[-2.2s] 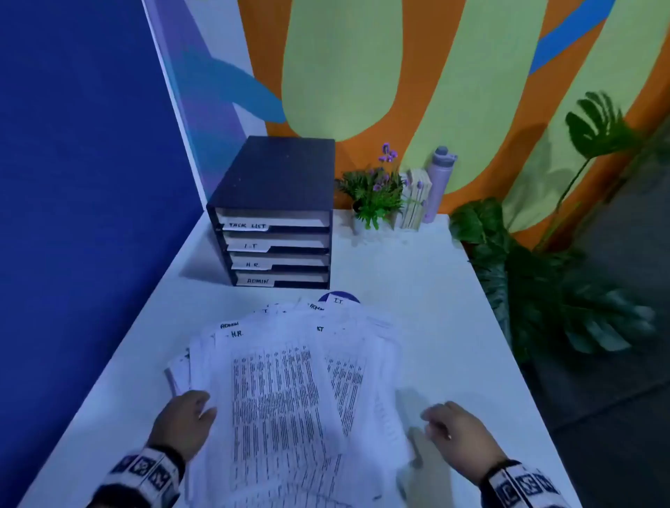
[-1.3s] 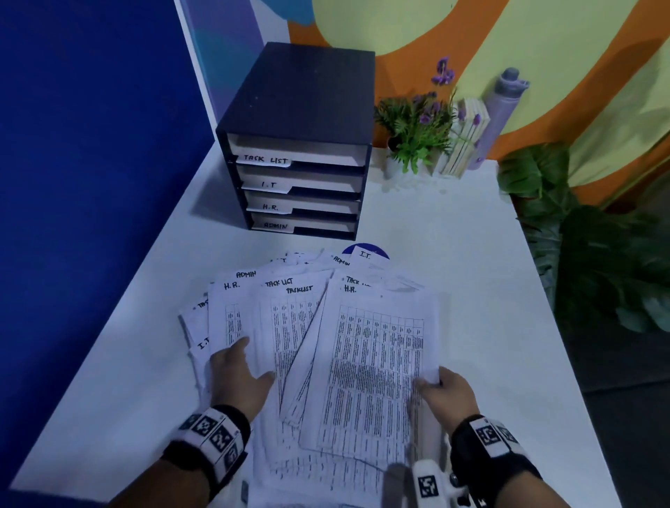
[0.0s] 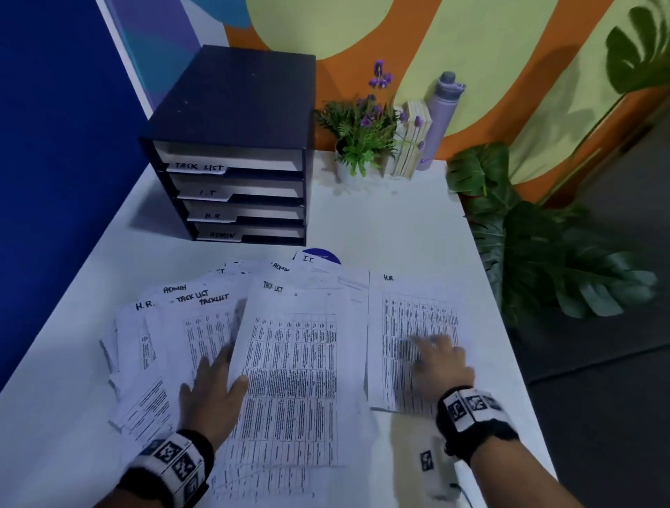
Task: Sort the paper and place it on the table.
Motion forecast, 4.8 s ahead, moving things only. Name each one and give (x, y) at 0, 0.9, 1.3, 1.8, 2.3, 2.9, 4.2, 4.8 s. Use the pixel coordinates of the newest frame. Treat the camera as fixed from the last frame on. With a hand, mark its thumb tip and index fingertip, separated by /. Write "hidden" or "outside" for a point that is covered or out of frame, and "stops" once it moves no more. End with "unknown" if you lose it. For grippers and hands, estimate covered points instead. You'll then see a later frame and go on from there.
H.R. sheet with printed table: (421, 344) (432, 274) stops
bunch of Task List sheets: (293, 372) (269, 387) (218, 388) (200, 372) (235, 387) (243, 398) (185, 311) (331, 292)
loose pile of mixed papers: (215, 372) (215, 372) (215, 372) (215, 372) (152, 391) (157, 399) (201, 390) (201, 390)
left hand: (241, 370)/(227, 341) (222, 376)/(209, 340) (175, 386)/(170, 345) (150, 382)/(156, 369) (131, 398)/(76, 371) (137, 410)/(111, 377) (136, 346)/(114, 322) (279, 320)/(278, 272)
right hand: (419, 365)/(411, 335) (357, 326)/(367, 291) (288, 412)/(290, 343) (263, 348)/(277, 345) (277, 361)/(289, 369) (287, 369)/(298, 377) (245, 347)/(250, 330) (413, 318)/(410, 297)

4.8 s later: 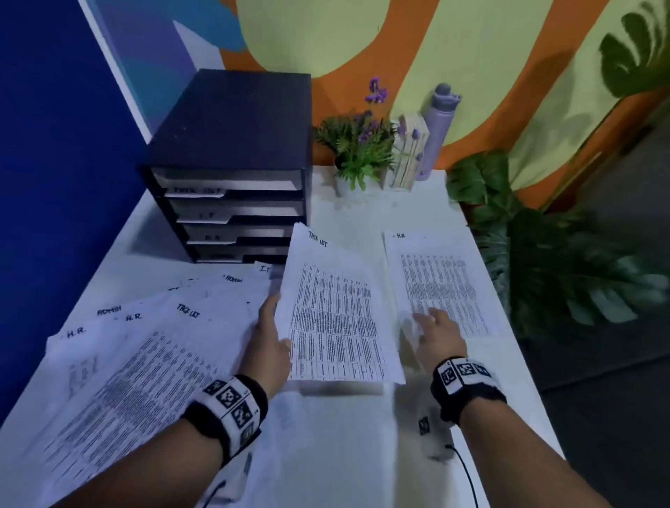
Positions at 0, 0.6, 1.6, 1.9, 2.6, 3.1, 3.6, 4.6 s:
H.R. sheet with printed table: (440, 285) (457, 270) stops
bunch of Task List sheets: (335, 312) (366, 265) (359, 267) (359, 267) (359, 267) (359, 267) (359, 267) hidden
single Task List sheet: (131, 398) (131, 398) (164, 394) (176, 413) (218, 408) (211, 422) (243, 366) (364, 266)
bunch of H.R. sheets: (89, 356) (89, 356) (89, 356) (89, 356) (134, 406) (133, 437) (140, 369) (227, 357)
left hand: (284, 344)/(280, 294) (327, 290)/(333, 275) (142, 418)/(99, 388) (138, 454)/(100, 418) (113, 406)/(106, 431) (106, 444)/(97, 437) (143, 390)/(152, 374) (188, 368)/(143, 331)
right hand: (421, 335)/(416, 312) (471, 325)/(446, 308) (254, 405)/(255, 367) (248, 434)/(247, 384) (284, 391)/(276, 397) (268, 388)/(266, 396) (297, 364)/(308, 375) (405, 284)/(415, 264)

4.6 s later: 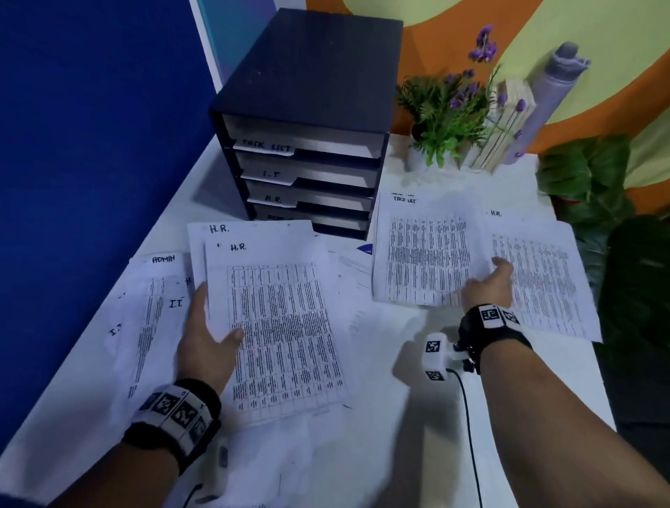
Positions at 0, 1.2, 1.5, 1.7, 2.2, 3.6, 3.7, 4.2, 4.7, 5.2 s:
single Task List sheet: (431, 253) (422, 239) stops
bunch of H.R. sheets: (277, 325) (286, 356) (330, 322) (369, 277) (546, 269) (532, 267) stops
bunch of mostly blank I.T. sheets: (180, 319) (180, 319) (180, 319) (180, 319) (180, 319) (236, 369) (238, 371) (235, 401) (259, 399) (272, 399)
left hand: (240, 329)/(202, 285) (214, 337)/(232, 333) (282, 327)/(284, 300) (322, 291)/(319, 263) (400, 323)/(394, 295) (258, 330)/(239, 293) (220, 344)/(193, 306) (197, 399)/(175, 340) (206, 381)/(205, 362) (189, 351)/(198, 366)
right hand: (478, 282)/(494, 261) (357, 337)/(354, 340) (392, 320)/(404, 300) (425, 340)/(424, 329) (605, 324)/(596, 324) (360, 335)/(374, 302) (337, 335)/(364, 300) (302, 351)/(320, 318) (315, 369)/(337, 353) (356, 361)/(359, 369)

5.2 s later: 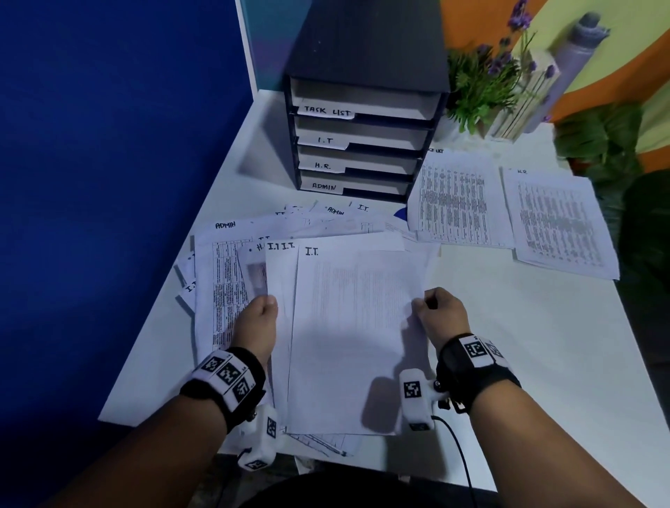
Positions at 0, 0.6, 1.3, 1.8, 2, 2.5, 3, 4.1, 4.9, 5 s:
bunch of mostly blank I.T. sheets: (348, 335) (344, 234) (492, 340) (559, 344) (569, 336) (589, 336) stops
H.R. sheet with printed table: (254, 267) (254, 267) (303, 305) (303, 311) (300, 309) (331, 316) (367, 310) (376, 315) (472, 257) (507, 234)
bunch of lined I.T. sheets: hidden hidden hidden hidden hidden hidden (291, 304) (291, 310) (376, 270) (414, 276)
left hand: (272, 297)/(280, 310) (298, 231)/(277, 207) (340, 314)/(310, 278) (314, 305)/(290, 283) (290, 313)/(245, 298) (313, 346)/(281, 296) (284, 311)/(282, 310) (299, 299)/(272, 299) (360, 281)/(345, 259) (378, 282)/(364, 257)
right hand: (417, 302)/(420, 308) (403, 254)/(415, 232) (556, 347)/(570, 317) (549, 356)/(548, 325) (556, 347)/(550, 320) (375, 303)/(396, 271) (413, 309)/(415, 316) (421, 317)/(425, 321) (541, 301)/(526, 286) (565, 290)/(548, 270)

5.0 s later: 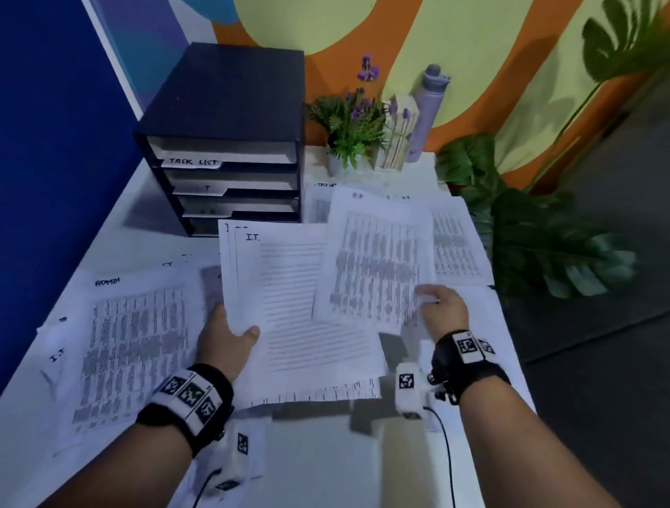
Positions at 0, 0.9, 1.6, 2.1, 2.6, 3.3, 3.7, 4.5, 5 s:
H.R. sheet with printed table: (375, 262) (440, 238) stops
bunch of lined I.T. sheets: (293, 314) (358, 307) (392, 314) (412, 320) (460, 298) (453, 362) (459, 365) (478, 362) (478, 362)
bunch of Admin sheets: (126, 351) (126, 351) (126, 351) (126, 351) (126, 351) (126, 351) (126, 351) (153, 346) (124, 363)
loose pile of mixed papers: (157, 367) (157, 367) (157, 367) (157, 367) (157, 367) (157, 367) (157, 367) (157, 367) (150, 393)
left hand: (253, 327)/(241, 303) (327, 315)/(314, 298) (326, 296)/(334, 310) (346, 307)/(354, 304) (413, 309)/(406, 292) (418, 370)/(415, 342) (405, 367)/(404, 338) (130, 389)/(95, 360) (97, 399)/(29, 367)
right hand: (432, 307)/(418, 290) (445, 257)/(451, 247) (457, 302)/(447, 288) (476, 322)/(472, 314) (511, 335)/(535, 305) (504, 381)/(504, 337) (484, 372)/(468, 340) (253, 360)/(260, 316) (231, 351)/(234, 315)

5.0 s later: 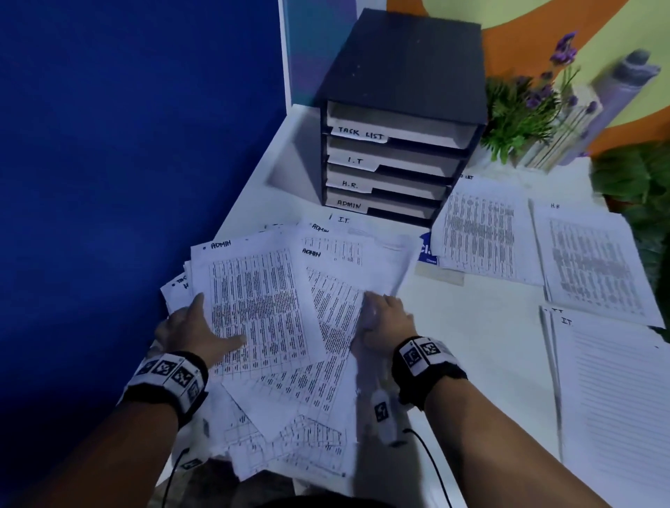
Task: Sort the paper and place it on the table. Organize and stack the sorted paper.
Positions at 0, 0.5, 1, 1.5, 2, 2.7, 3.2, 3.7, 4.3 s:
bunch of Admin sheets: (260, 309) (326, 348) (349, 379) (353, 389) (453, 391) (493, 360) (495, 349) stops
I.T. sheets with printed table: (340, 249) (340, 249) (344, 262) (348, 272) (347, 321) (359, 344) (342, 336) (372, 385) (338, 345)
loose pile of mixed papers: (298, 346) (253, 310) (253, 310) (253, 310) (253, 310) (253, 310) (253, 310) (276, 325) (250, 316)
left hand: (247, 336)/(198, 294) (298, 348)/(278, 301) (306, 328)/(297, 314) (310, 321)/(298, 322) (291, 309)/(289, 302) (299, 314)/(294, 314) (288, 305)/(288, 306) (257, 333)/(227, 296) (255, 284)/(273, 285)
right hand: (366, 326)/(370, 291) (397, 325)/(404, 321) (427, 329)/(424, 323) (399, 354)/(415, 328) (518, 345)/(525, 330) (467, 336)/(470, 321) (404, 322)/(400, 334) (413, 342)/(412, 341) (395, 321)/(394, 323)

